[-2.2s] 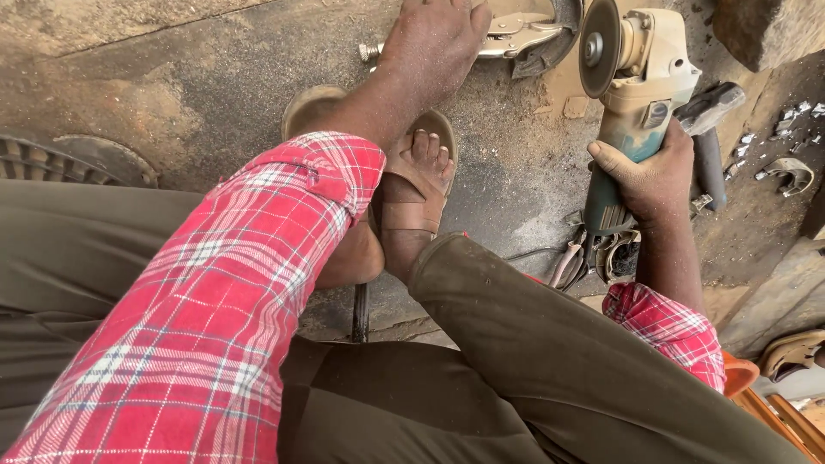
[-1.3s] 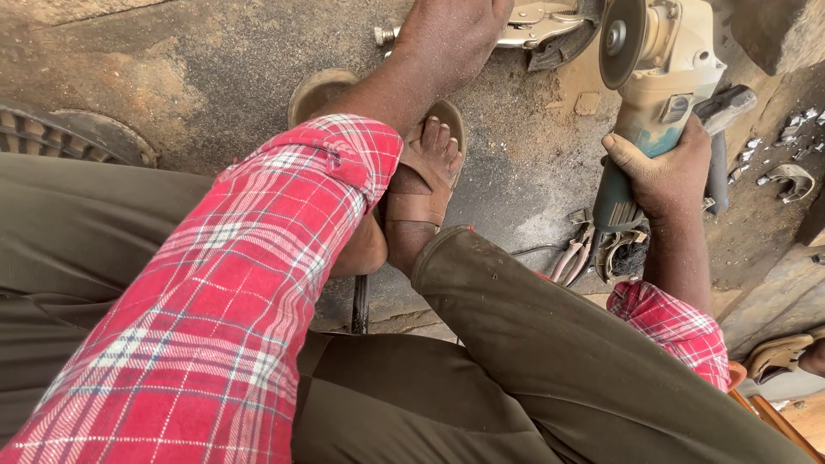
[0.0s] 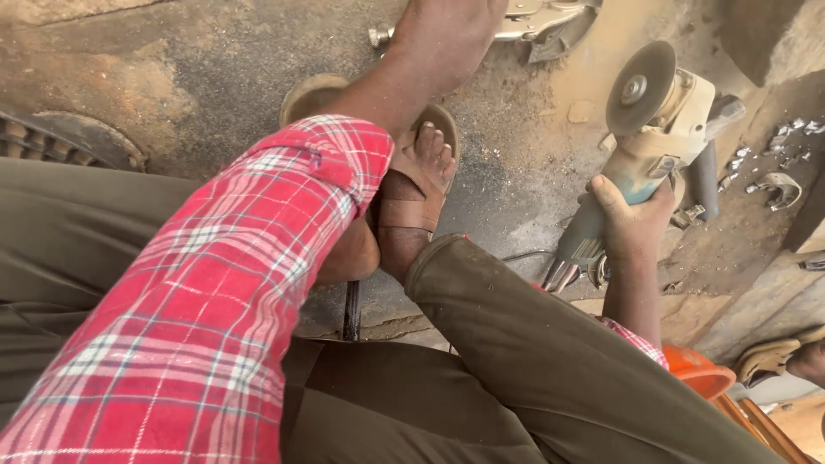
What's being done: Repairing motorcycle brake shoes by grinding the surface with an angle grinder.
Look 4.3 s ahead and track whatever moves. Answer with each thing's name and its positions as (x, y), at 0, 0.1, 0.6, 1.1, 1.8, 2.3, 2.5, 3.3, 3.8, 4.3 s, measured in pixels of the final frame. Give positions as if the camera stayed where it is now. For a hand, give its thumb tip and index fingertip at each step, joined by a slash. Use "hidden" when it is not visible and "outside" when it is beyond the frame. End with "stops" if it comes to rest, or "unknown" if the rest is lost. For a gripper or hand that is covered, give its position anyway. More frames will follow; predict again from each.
angle grinder: (638, 161) (643, 158) (688, 81) (695, 60) (678, 75) (673, 86) (668, 91) (662, 107) (645, 180) (642, 173)
silver locking pliers: (505, 23) (504, 23) (506, 18) (510, 12) (507, 15) (505, 17) (504, 16) (490, 38) (474, 39) (486, 22)
curved metal brake shoe: (572, 31) (572, 31) (576, 27) (576, 23) (579, 26) (576, 33) (576, 31) (564, 50) (542, 78) (572, 29)
right hand: (599, 175)/(629, 161) (602, 177)/(631, 163) (632, 120)/(687, 81) (642, 85)/(685, 64) (634, 93)/(659, 74) (630, 102)/(663, 78) (624, 104)/(652, 87) (625, 125)/(640, 108) (611, 195)/(624, 180) (605, 192)/(623, 176)

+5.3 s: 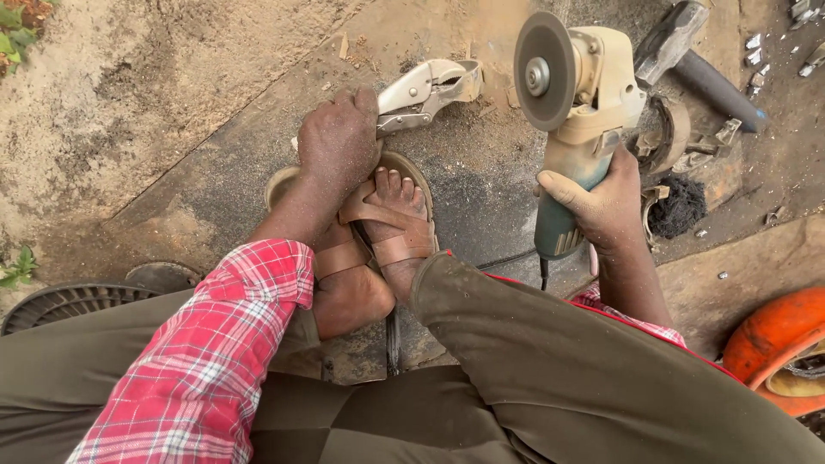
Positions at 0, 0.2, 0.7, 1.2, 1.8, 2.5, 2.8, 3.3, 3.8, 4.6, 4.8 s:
angle grinder: (580, 139) (558, 141) (555, 137) (565, 142) (550, 136) (549, 140) (546, 137) (552, 138) (545, 138) (567, 144) (563, 144)
silver locking pliers: (400, 103) (401, 104) (401, 99) (395, 101) (399, 102) (402, 101) (403, 107) (401, 102) (399, 101) (386, 97) (381, 70)
curved metal brake shoe: (470, 80) (472, 81) (478, 76) (472, 75) (476, 78) (479, 82) (480, 91) (477, 80) (474, 73) (461, 83) (454, 53)
left hand: (377, 137)/(358, 105) (375, 137)/(359, 103) (376, 133)/(357, 102) (375, 138)/(358, 98) (370, 132)/(360, 102) (366, 126)/(360, 99) (369, 125)/(362, 102) (372, 130)/(362, 100) (375, 132)/(361, 99) (373, 117)/(355, 73) (371, 91)/(351, 50)
right hand: (546, 176)/(570, 141) (525, 180)/(556, 140) (517, 174)/(549, 147) (537, 176)/(561, 149) (515, 170)/(544, 142) (513, 173)/(545, 143) (512, 167)/(540, 137) (520, 171)/(547, 140) (512, 172)/(547, 134) (530, 179)/(564, 143) (526, 177)/(563, 146)

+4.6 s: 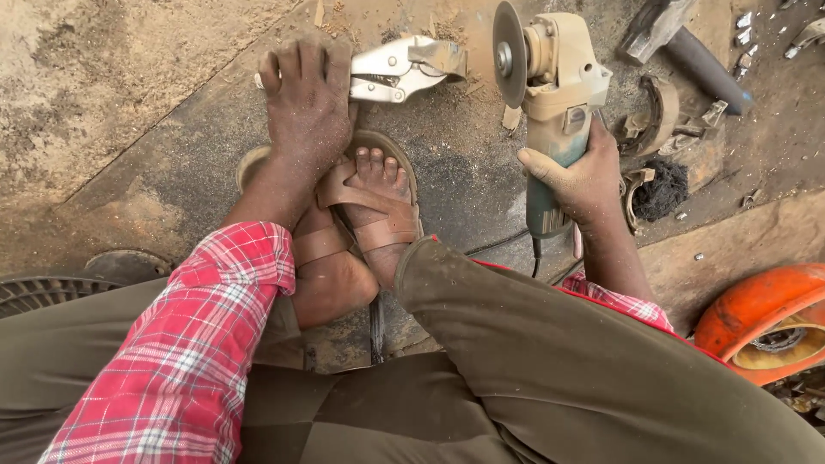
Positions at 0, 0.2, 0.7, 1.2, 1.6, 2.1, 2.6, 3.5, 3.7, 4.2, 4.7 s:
angle grinder: (558, 122) (555, 123) (540, 93) (529, 59) (522, 55) (521, 60) (522, 66) (523, 77) (526, 80) (532, 79) (528, 64)
silver locking pliers: (369, 72) (363, 42) (373, 60) stops
curved metal brake shoe: (449, 58) (441, 24) (438, 29) (445, 37) (444, 43) (443, 49) (440, 50) (444, 52) (444, 51) (444, 44) (450, 35)
left hand: (356, 95)/(335, 46) (353, 66)/(331, 19) (339, 78)/(331, 58) (342, 72)/(334, 57) (343, 77)/(339, 49) (344, 68)/(342, 42) (348, 67)/(346, 51) (345, 64)/(346, 52) (347, 63)/(347, 55) (343, 72)/(340, 48) (348, 75)/(340, 53)
right hand: (521, 159)/(555, 122) (517, 158)/(554, 125) (509, 133)/(533, 104) (492, 90)/(523, 55) (489, 89)/(517, 47) (488, 88)/(517, 49) (486, 95)/(520, 50) (490, 106)/(517, 77) (491, 106)/(525, 73) (494, 113)/(529, 75) (493, 98)/(530, 65)

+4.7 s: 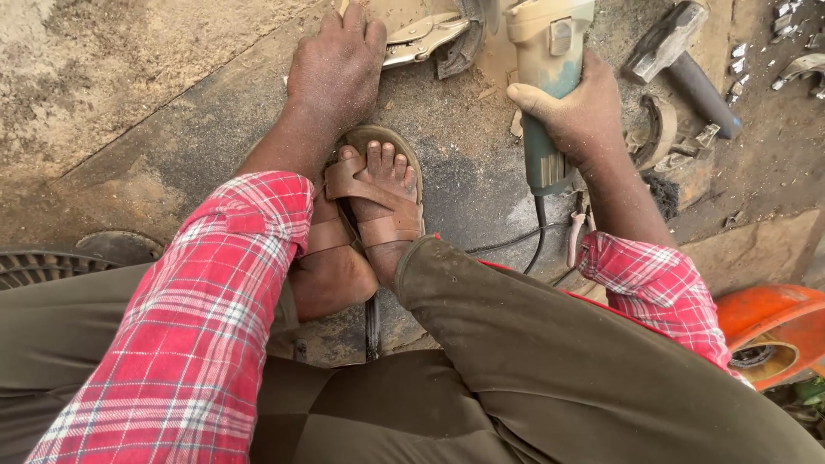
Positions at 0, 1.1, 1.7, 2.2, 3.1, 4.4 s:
left hand: (366, 60)/(360, 36) (362, 59)/(364, 36) (362, 56)/(364, 40) (364, 56)/(365, 36) (359, 55)/(361, 36) (388, 83)/(363, 38)
right hand: (513, 93)/(550, 64) (508, 82)/(550, 51) (509, 89)/(541, 61) (506, 92)/(543, 62) (502, 106)/(538, 73) (524, 96)/(558, 67)

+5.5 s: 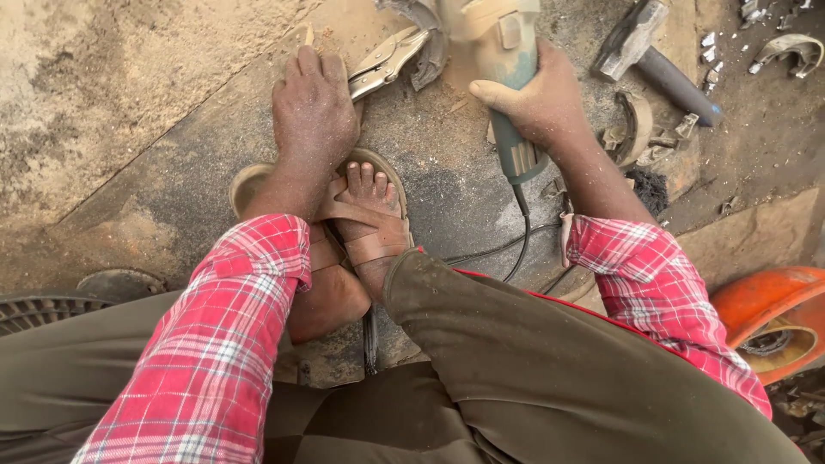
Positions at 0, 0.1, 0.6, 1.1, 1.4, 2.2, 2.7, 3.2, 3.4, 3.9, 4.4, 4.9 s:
angle grinder: (505, 54) (506, 49) (507, 54) (499, 52) (505, 48) (486, 64) (485, 65) (488, 63) (486, 67) (482, 59) (484, 54) (477, 50)
silver locking pliers: (367, 72) (371, 66) (369, 67) (370, 70) (358, 67) (343, 63) stops
curved metal brake shoe: (431, 26) (432, 21) (430, 21) (430, 25) (420, 9) (400, 26) (401, 34) (406, 37) stops
left hand: (362, 96)/(325, 67) (360, 89)/(327, 66) (359, 89)/(332, 63) (357, 93)/(329, 64) (350, 93)/(331, 63) (340, 95)/(296, 54) (343, 93)/(299, 50) (337, 77)/(315, 60) (338, 78)/(320, 70) (331, 76)/(322, 82) (329, 79)/(322, 80) (324, 75)/(313, 64)
right hand: (477, 90)/(508, 50) (478, 81)/(512, 42) (473, 82)/(509, 35) (469, 92)/(504, 53) (475, 83)/(514, 41) (457, 110)/(481, 70) (458, 109)/(481, 73) (460, 98)/(486, 63) (455, 100)/(484, 61) (451, 92)/(482, 58) (463, 85)/(477, 52) (444, 86)/(473, 46)

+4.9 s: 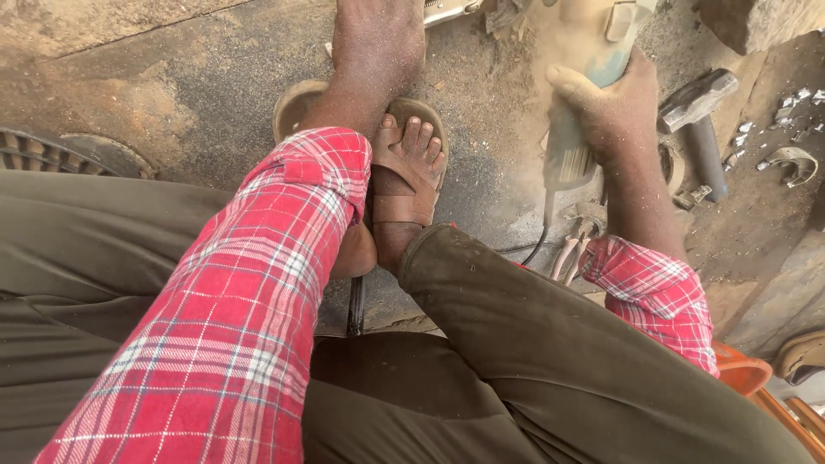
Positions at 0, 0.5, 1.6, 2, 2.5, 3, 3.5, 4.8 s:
angle grinder: (593, 52) (588, 57) (603, 21) (627, 12) outside (595, 3) (587, 6) (589, 61)
silver locking pliers: (436, 12) (435, 1) outside outside outside outside stops
curved metal brake shoe: (507, 14) (507, 8) outside outside outside outside stops
left hand: (407, 17)/(400, 0) (406, 10)/outside (411, 23)/outside (415, 12)/outside (419, 17)/outside (414, 10)/outside (414, 6)/outside (416, 7)/outside
right hand: (551, 74)/(582, 47) (545, 86)/(564, 66) (570, 62)/(598, 45) (588, 51)/(618, 14) (561, 49)/(607, 8) (555, 45)/(591, 13) (551, 49)/(590, 18) (553, 102)/(582, 69)

